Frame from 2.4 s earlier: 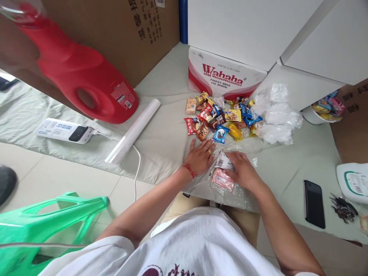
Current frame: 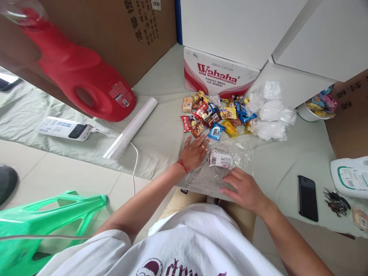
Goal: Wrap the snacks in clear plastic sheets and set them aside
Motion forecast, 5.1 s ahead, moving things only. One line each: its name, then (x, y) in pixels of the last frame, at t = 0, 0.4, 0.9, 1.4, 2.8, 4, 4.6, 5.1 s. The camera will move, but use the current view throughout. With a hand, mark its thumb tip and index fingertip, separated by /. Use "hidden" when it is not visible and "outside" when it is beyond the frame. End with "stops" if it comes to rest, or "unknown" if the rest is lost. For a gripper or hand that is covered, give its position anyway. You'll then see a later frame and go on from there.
small white snack packet with barcode: (221, 159) (221, 159) (221, 159) (219, 158) (223, 161) (214, 155) (213, 156) (218, 158)
clear plastic sheet: (221, 166) (224, 166) (220, 162) (220, 156) (226, 158) (218, 156) (217, 158) (226, 160)
left hand: (207, 149)/(211, 139) (198, 148)/(206, 136) (188, 151)/(203, 145) (207, 172)/(207, 171) (221, 163)/(226, 160) unknown
right hand: (220, 189)/(220, 182) (226, 191)/(222, 192) (229, 160)/(226, 161) (223, 149)/(222, 152) (229, 147)/(232, 136) (219, 167)/(207, 158) (221, 168)/(206, 162) (220, 168)/(210, 167)

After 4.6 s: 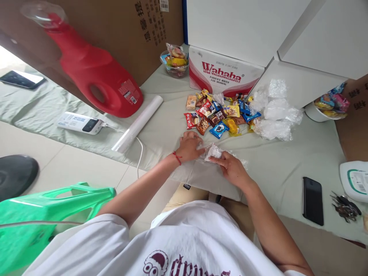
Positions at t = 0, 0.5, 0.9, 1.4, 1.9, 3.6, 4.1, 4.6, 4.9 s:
small white snack packet with barcode: (215, 153) (220, 155) (224, 157) (217, 151) (219, 149) hidden hidden hidden hidden
clear plastic sheet: (218, 154) (226, 156) (225, 157) (217, 149) (219, 149) hidden hidden hidden hidden
clear plastic bowl: (175, 66) (175, 66) (175, 66) (175, 66) (175, 66) (175, 66) (175, 62) (171, 83) (176, 98)
bunch of assorted snack packets: (175, 58) (175, 58) (175, 58) (175, 58) (175, 58) (175, 58) (176, 55) (171, 76) (176, 92)
left hand: (204, 146)/(202, 143) (216, 150)/(218, 154) (217, 158)/(222, 148) (220, 162)/(223, 155) (220, 153)/(215, 146) (180, 159)/(187, 155) (181, 73)/(178, 65) (177, 90)/(176, 93) (177, 109)/(177, 109)
right hand: (223, 165)/(208, 159) (221, 165)/(211, 164) (239, 159)/(241, 157) (226, 147)/(225, 150) (226, 149)/(225, 151) unknown

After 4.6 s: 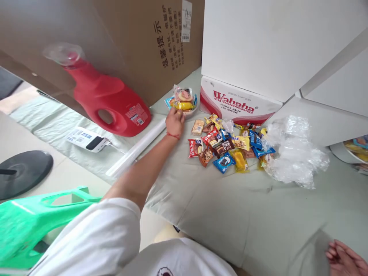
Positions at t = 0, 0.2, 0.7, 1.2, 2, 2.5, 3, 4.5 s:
clear plastic bowl: (182, 106) (183, 125) (237, 122) (272, 165) outside outside hidden hidden
bunch of assorted snack packets: (182, 100) (184, 120) (236, 119) (225, 125) stops
left hand: (186, 114)/(184, 117) (181, 139)/(181, 138) (216, 121)/(212, 128) (240, 159)/(236, 157) (204, 194)/(209, 194) (191, 194)/(195, 192) (221, 189)/(225, 196) (242, 187)/(235, 185)
right hand: (332, 248)/(337, 244) (313, 246)/(317, 243) (313, 247)/(310, 239) (311, 250)/(315, 241) outside outside unknown

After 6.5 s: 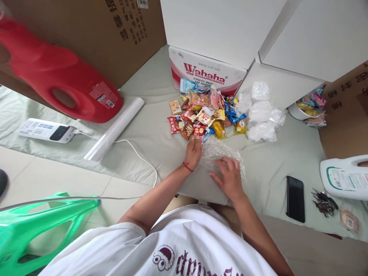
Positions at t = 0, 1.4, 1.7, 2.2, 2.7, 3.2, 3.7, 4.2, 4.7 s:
clear plastic sheet: (221, 156) (218, 176) (225, 173) (219, 173) (225, 173) (226, 176) (224, 182) (227, 171) (229, 169)
right hand: (216, 170)/(217, 165) (236, 159)/(232, 152) (229, 223)/(223, 220) (241, 174)/(244, 175) (231, 199)/(227, 184) (237, 217)/(237, 219) (225, 169)/(221, 162) (230, 173)/(223, 168) (222, 202)/(217, 191)

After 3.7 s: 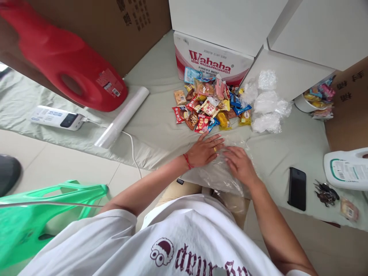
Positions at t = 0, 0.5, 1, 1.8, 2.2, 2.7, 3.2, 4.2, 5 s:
clear plastic sheet: (227, 170) (230, 160) (232, 158) (228, 164) (226, 166) (217, 166) stops
red cracker packet: (202, 123) (202, 123) (202, 123) (202, 123) (202, 123) (202, 123) (209, 121) (212, 127) (202, 125)
left hand: (218, 155)/(227, 148) (205, 148)/(215, 144) (201, 146)/(214, 144) (207, 141)/(209, 142) (213, 145)/(211, 137) (203, 144)/(206, 135) stops
right hand: (229, 158)/(224, 151) (233, 161)/(227, 157) (225, 189)/(221, 177) (197, 185)/(195, 180) (188, 188)/(183, 173) (215, 140)/(212, 137) (212, 122)/(214, 124) (218, 128)/(218, 132) (218, 120)/(223, 113)

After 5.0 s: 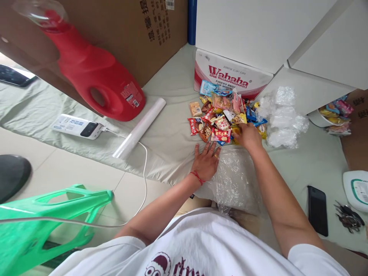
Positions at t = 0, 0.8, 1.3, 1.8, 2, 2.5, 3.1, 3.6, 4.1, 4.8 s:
long white snack stick packet: hidden hidden (239, 175) (235, 171) (233, 170) (230, 166) (234, 174) (228, 179) (225, 172) (229, 175)
left hand: (219, 158)/(221, 147) (218, 158)/(221, 147) (219, 157)/(221, 148) (218, 157)/(221, 147) (218, 157)/(221, 147) (218, 157)/(221, 148) (218, 156)/(220, 147) (216, 155)/(219, 147) (203, 156)/(208, 147) (215, 176)/(217, 161)

